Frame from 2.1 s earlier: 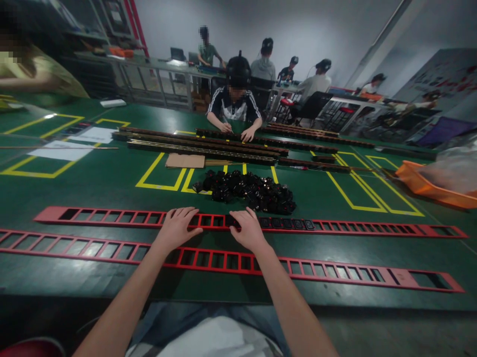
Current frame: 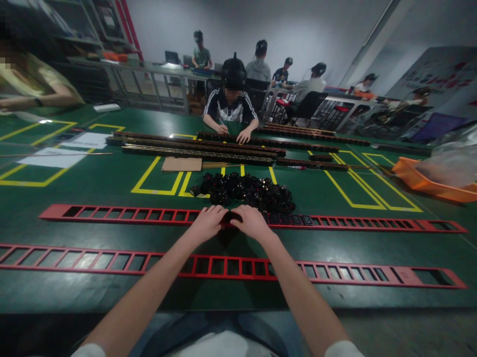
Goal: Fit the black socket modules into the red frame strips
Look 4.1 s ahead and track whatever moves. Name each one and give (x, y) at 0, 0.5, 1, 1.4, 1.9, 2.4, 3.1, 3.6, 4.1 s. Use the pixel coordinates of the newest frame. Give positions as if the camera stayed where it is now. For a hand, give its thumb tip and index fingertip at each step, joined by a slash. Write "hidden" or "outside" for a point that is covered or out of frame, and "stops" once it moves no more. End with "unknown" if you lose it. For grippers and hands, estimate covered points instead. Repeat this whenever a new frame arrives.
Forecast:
black socket module: hidden hidden hidden hidden hidden hidden (213, 200) (218, 206) (217, 210)
left hand: (219, 224)/(229, 214) (224, 219)/(229, 211) (225, 220)/(229, 212) (225, 220)/(229, 212) (225, 220)/(229, 212) (221, 213)/(223, 202) (214, 205)/(215, 196) (218, 211)/(223, 201) (225, 217)/(223, 208)

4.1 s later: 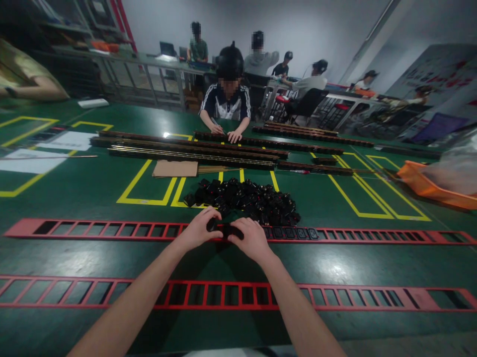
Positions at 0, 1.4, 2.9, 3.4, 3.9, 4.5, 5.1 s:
left hand: (223, 232)/(221, 221) (219, 239)/(221, 227) (220, 236)/(221, 224) (219, 237)/(221, 225) (219, 238)/(220, 226) (217, 236)/(218, 230) (214, 237)/(217, 226)

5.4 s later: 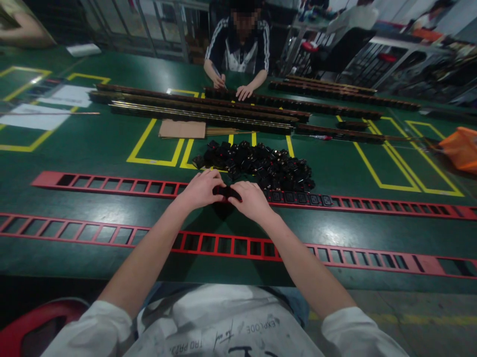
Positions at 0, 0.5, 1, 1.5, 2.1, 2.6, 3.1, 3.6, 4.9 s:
black socket module: (219, 190) (217, 184) (201, 174) hidden hidden hidden hidden hidden hidden
black socket module: hidden hidden hidden (208, 169) (225, 189) (222, 185) (210, 182) (212, 187) (220, 193)
left hand: (224, 197)/(224, 189) (220, 183)/(222, 181) (203, 175)/(204, 169) (205, 171)/(210, 159) (218, 191)/(227, 185) (226, 195)/(228, 180) (211, 190)/(217, 176) (212, 194)/(219, 186) (225, 199)/(228, 189)
right hand: (230, 198)/(229, 189) (228, 198)/(227, 187) (228, 198)/(227, 186) (229, 197)/(227, 186) (232, 198)/(230, 190) (229, 194)/(232, 191) (228, 199)/(229, 187) (235, 202)/(235, 189) (239, 203)/(240, 190)

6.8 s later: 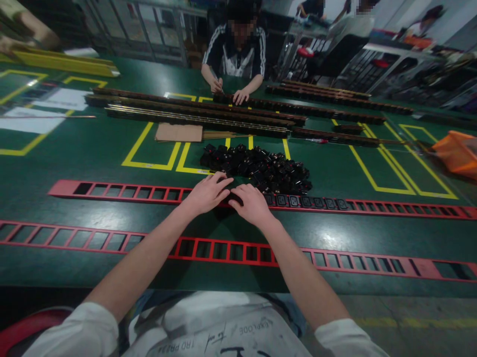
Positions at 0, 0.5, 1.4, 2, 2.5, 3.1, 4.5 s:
black socket module: hidden (217, 180) (217, 187) (216, 194) stops
left hand: (227, 191)/(233, 182) (219, 185)/(218, 175) (220, 194)/(226, 179) (216, 201)/(230, 187) (216, 201)/(229, 189) (215, 202)/(229, 189) (221, 206)/(222, 189)

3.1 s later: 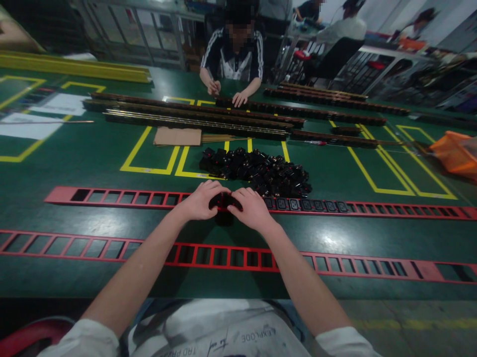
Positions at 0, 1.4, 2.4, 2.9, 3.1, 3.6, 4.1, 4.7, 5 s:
left hand: (214, 207)/(229, 194) (221, 211)/(221, 194) (222, 210)/(219, 199) (221, 210)/(219, 199) (221, 210)/(218, 199) (221, 208)/(217, 198) (212, 191)/(215, 194) stops

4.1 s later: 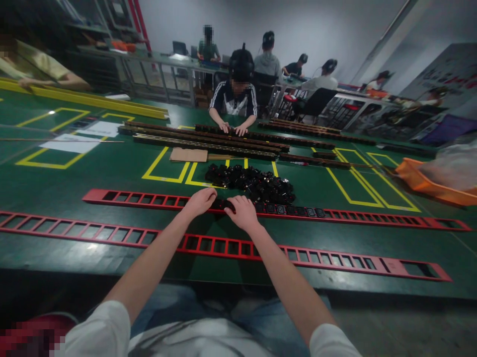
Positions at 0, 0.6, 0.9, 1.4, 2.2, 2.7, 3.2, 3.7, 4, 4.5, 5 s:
black socket module: hidden hidden hidden hidden (213, 183) (206, 199) stops
left hand: (215, 195)/(218, 199) (215, 196)/(218, 198) (215, 196)/(219, 199) (217, 195)/(218, 196) (214, 189)/(215, 180) (206, 206)/(209, 192) (215, 208)/(213, 201) (206, 209)/(210, 203) (209, 211)/(212, 202) (210, 213)/(210, 202) (213, 211)/(211, 199)

